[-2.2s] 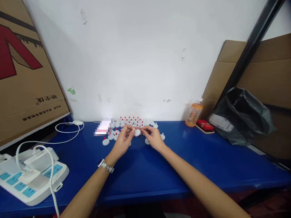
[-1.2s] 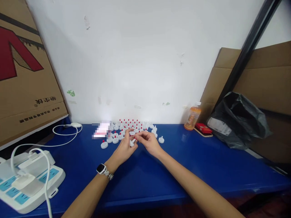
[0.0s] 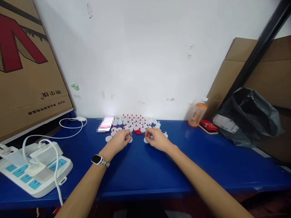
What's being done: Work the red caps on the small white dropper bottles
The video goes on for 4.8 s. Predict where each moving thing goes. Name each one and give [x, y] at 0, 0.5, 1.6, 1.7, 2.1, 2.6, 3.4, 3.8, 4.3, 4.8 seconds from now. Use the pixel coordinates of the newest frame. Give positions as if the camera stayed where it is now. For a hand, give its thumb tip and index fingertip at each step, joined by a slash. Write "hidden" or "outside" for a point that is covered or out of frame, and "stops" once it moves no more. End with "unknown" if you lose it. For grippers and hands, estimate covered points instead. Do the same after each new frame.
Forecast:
white dropper top: [130, 139] [129, 138] [129, 131] [132, 133] [131, 137] [132, 136] [133, 134] [133, 133] [134, 134] [144, 129]
left hand: [131, 137]/[132, 138] [128, 136]/[124, 138] [132, 133]/[132, 125] [134, 135]/[135, 129] [134, 137]/[133, 138] [136, 137]/[134, 138] [137, 136]/[136, 136] [137, 135]/[137, 137] [138, 136]/[138, 136] [137, 134]/[137, 132]
right hand: [148, 138]/[146, 138] [134, 125]/[134, 126] [131, 124]/[132, 127] [135, 126]/[135, 129] [139, 134]/[140, 133] [137, 130]/[137, 131] [136, 129]/[141, 131] [136, 129]/[141, 131] [135, 130]/[139, 133] [153, 124]/[154, 125]

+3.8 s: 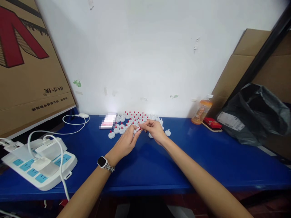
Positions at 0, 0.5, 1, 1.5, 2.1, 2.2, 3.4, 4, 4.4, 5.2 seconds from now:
white dropper top: [136, 130] [137, 131] [146, 126] [153, 122] hidden hidden hidden hidden hidden hidden
white dropper top: hidden hidden [134, 134] [134, 134] [131, 135] [131, 136] [132, 133] [135, 137] [133, 134] [125, 118]
left hand: [140, 132]/[139, 133] [141, 133]/[141, 133] [140, 131]/[140, 129] [133, 128]/[132, 129] [133, 136]/[132, 134] [133, 136]/[132, 134] [132, 128]/[134, 133] [140, 137]/[138, 134] [138, 136]/[135, 128] [112, 128]/[116, 127]
right hand: [139, 126]/[144, 128] [138, 127]/[142, 130] [156, 121]/[157, 122] [152, 124]/[152, 125] [136, 139]/[136, 137] [136, 139]/[136, 138] [140, 130]/[141, 132] [135, 131]/[137, 133] [135, 129]/[136, 131] [124, 118]/[124, 118]

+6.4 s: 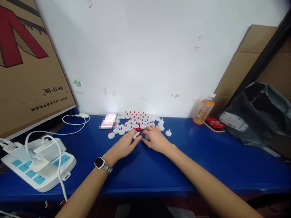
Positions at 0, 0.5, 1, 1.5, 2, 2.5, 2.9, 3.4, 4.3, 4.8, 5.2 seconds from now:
white dropper top: [136, 136] [135, 136] [137, 135] [138, 134] [126, 116] hidden hidden hidden hidden hidden hidden
white dropper top: hidden hidden hidden hidden hidden hidden [119, 124] [127, 135] [130, 136] stops
left hand: [140, 137]/[137, 140] [141, 137]/[137, 138] [141, 137]/[140, 136] [142, 137]/[141, 133] [127, 136]/[123, 142] [125, 140]/[121, 145] [121, 127]/[119, 122] [131, 136]/[131, 133] [134, 137]/[133, 134] stops
right hand: [142, 138]/[143, 137] [142, 128]/[141, 127] [140, 129]/[141, 132] [138, 129]/[142, 131] [127, 113]/[125, 114] [116, 119]/[117, 118] [121, 118]/[123, 122] [138, 134]/[139, 134] [136, 125]/[135, 126] [133, 128]/[134, 132] [133, 128]/[133, 131]

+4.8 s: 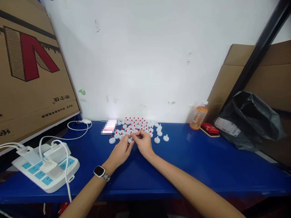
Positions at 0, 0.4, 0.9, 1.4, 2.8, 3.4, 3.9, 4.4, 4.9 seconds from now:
white dropper top: [130, 140] [130, 139] [129, 126] [121, 127] hidden hidden hidden hidden hidden
small red cap: hidden hidden hidden hidden hidden hidden [149, 142] [148, 142] [139, 136]
left hand: [134, 141]/[134, 139] [133, 140]/[133, 138] [128, 142]/[126, 143] [124, 147]/[122, 150] [136, 143]/[135, 140] [138, 140]/[138, 136] [137, 141]/[137, 137] [138, 142]/[138, 139] [140, 143]/[140, 140]
right hand: [132, 133]/[133, 137] [132, 133]/[132, 136] [131, 123]/[131, 124] [122, 125]/[121, 126] [148, 132]/[146, 132] [146, 138]/[145, 137] [150, 135]/[150, 136] [147, 140]/[147, 141] [140, 135]/[140, 136]

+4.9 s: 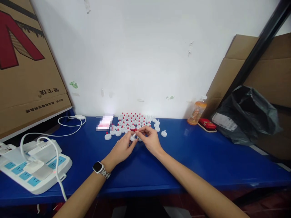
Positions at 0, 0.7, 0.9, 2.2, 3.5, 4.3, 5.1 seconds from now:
white dropper top: [133, 137] [134, 137] [133, 136] [118, 118] hidden hidden hidden
left hand: [137, 139]/[137, 136] [137, 139]/[137, 137] [136, 138]/[136, 135] [122, 140]/[117, 146] [134, 139]/[133, 141] [135, 139]/[133, 142] [134, 139]/[132, 124]
right hand: [137, 132]/[137, 132] [135, 131]/[136, 132] [134, 132]/[134, 132] [116, 115]/[118, 114] [140, 131]/[140, 129] [140, 128]/[140, 129] [132, 133]/[133, 135]

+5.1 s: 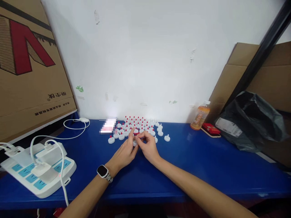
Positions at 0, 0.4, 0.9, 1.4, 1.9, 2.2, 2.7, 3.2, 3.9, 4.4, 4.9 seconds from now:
left hand: [138, 143]/[136, 128] [135, 141]/[135, 134] [131, 139]/[133, 137] [133, 141]/[133, 140] [140, 143]/[139, 147] [140, 145]/[137, 146] [140, 144]/[137, 146] [142, 146]/[137, 151] [141, 146]/[138, 150] stops
right hand: [136, 137]/[137, 139] [144, 134]/[145, 135] [144, 136]/[141, 133] [149, 142]/[149, 144] [140, 131]/[138, 133] [140, 128]/[138, 129] [138, 125]/[137, 126] [137, 135]/[137, 136] [138, 137]/[137, 137] [140, 136]/[142, 136] [138, 140]/[135, 140]

